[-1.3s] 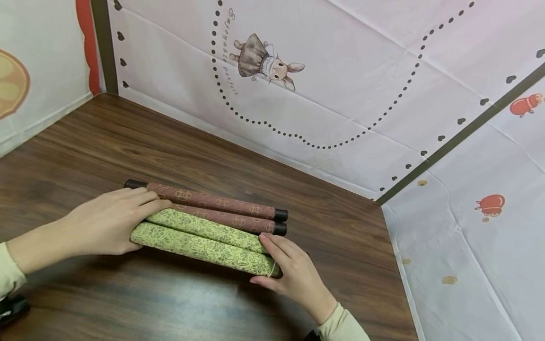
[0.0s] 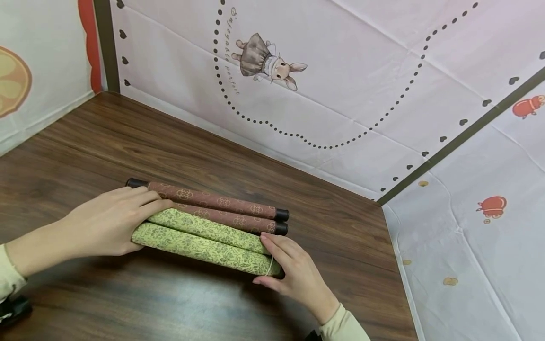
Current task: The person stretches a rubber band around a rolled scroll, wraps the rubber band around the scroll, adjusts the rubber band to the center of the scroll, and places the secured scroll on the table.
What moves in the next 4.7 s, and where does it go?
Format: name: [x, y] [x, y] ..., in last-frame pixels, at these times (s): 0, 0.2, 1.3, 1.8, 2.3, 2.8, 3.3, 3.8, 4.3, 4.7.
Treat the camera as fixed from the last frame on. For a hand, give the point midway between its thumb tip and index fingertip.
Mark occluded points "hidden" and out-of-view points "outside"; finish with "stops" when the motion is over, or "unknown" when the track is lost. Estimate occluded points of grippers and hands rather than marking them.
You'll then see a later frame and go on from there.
white rubber band: [271, 262] [271, 262] [271, 251] [269, 255] stops

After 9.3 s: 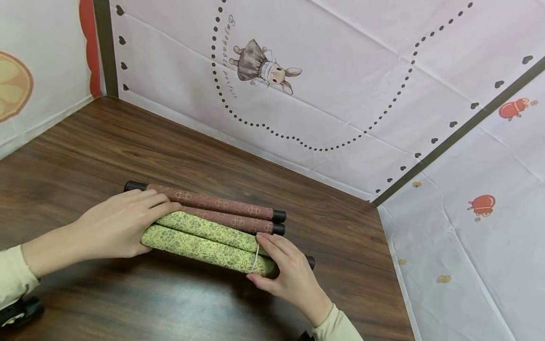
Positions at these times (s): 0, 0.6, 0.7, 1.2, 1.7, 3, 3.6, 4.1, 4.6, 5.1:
green patterned scroll: [204, 241] [208, 244] [208, 243] [206, 241] [204, 243] [208, 243] [213, 249] [211, 245] [212, 247] [212, 251]
white rubber band: [257, 254] [254, 258] [254, 256] [254, 253] [250, 254] [249, 254] [246, 259] [244, 254] [244, 256] [241, 258]
left hand: [159, 227] [163, 228] [162, 228] [161, 227] [159, 228] [163, 228] [172, 234] [167, 231] [169, 233] [172, 235]
right hand: [242, 255] [234, 257] [236, 256] [241, 253] [235, 254] [235, 253] [223, 255] [233, 256] [227, 255] [220, 255]

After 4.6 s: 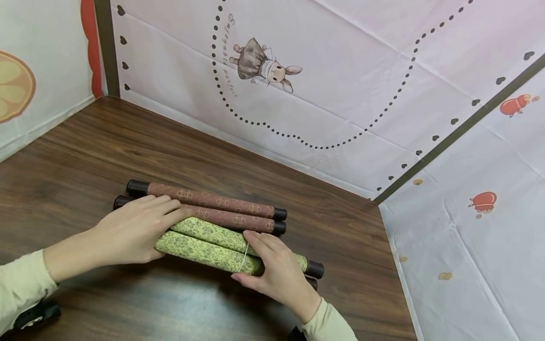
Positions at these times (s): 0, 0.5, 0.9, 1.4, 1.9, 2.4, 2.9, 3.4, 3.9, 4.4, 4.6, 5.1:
green patterned scroll: [214, 245] [214, 249] [213, 245] [207, 244] [199, 247] [197, 244] stops
white rubber band: [245, 254] [243, 256] [241, 251] [223, 246] [214, 247] stops
white rubber band: hidden hidden hidden hidden hidden hidden hidden [300, 272] [300, 272] [301, 271] [296, 263] [256, 261]
left hand: [171, 231] [174, 233] [170, 232] [152, 232] [146, 236] [144, 233] [144, 234] [144, 229] [169, 240] [182, 250] [188, 252] [203, 260]
right hand: [229, 253] [222, 253] [228, 252] [251, 254] [241, 253] [238, 251] [239, 249] [266, 239] [291, 264] [290, 267] [285, 261] [245, 257]

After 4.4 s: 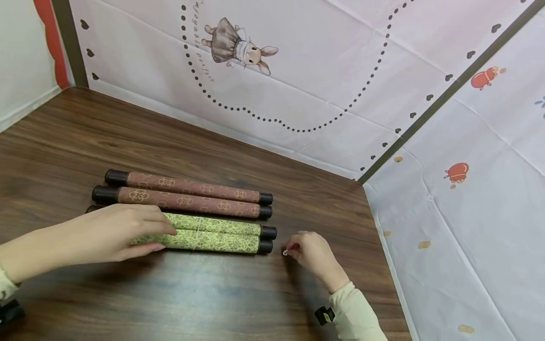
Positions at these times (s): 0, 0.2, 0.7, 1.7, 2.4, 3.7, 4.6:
white rubber band: [286, 252] [280, 245] [239, 245] [203, 251] [237, 253] [205, 250] [199, 249]
left hand: [164, 240] [170, 242] [187, 248] [179, 245] [160, 229] [193, 253] [186, 251]
right hand: [277, 249] [271, 244] [229, 243] [210, 253] [236, 248] [206, 252] [195, 247]

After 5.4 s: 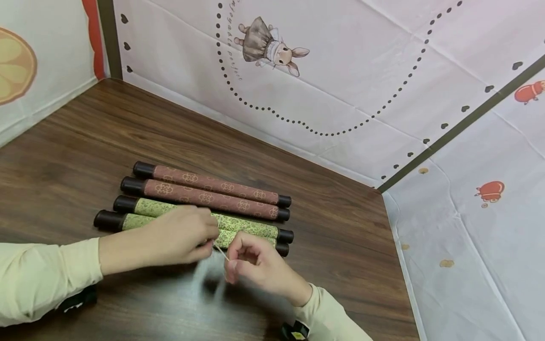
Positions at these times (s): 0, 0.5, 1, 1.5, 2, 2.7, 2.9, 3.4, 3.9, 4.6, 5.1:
white rubber band: [221, 252] [225, 257] [242, 257] [234, 263] [216, 270] [229, 262] [231, 269] [225, 271] [223, 264] [239, 257] [250, 254]
left hand: [199, 243] [209, 252] [224, 301] [209, 299] [214, 248] [201, 277] [206, 294] [200, 250] [198, 237] [207, 193] [216, 189]
right hand: [221, 263] [215, 257] [221, 232] [221, 255] [198, 292] [224, 258] [222, 259] [210, 270] [208, 266] [223, 261] [233, 256]

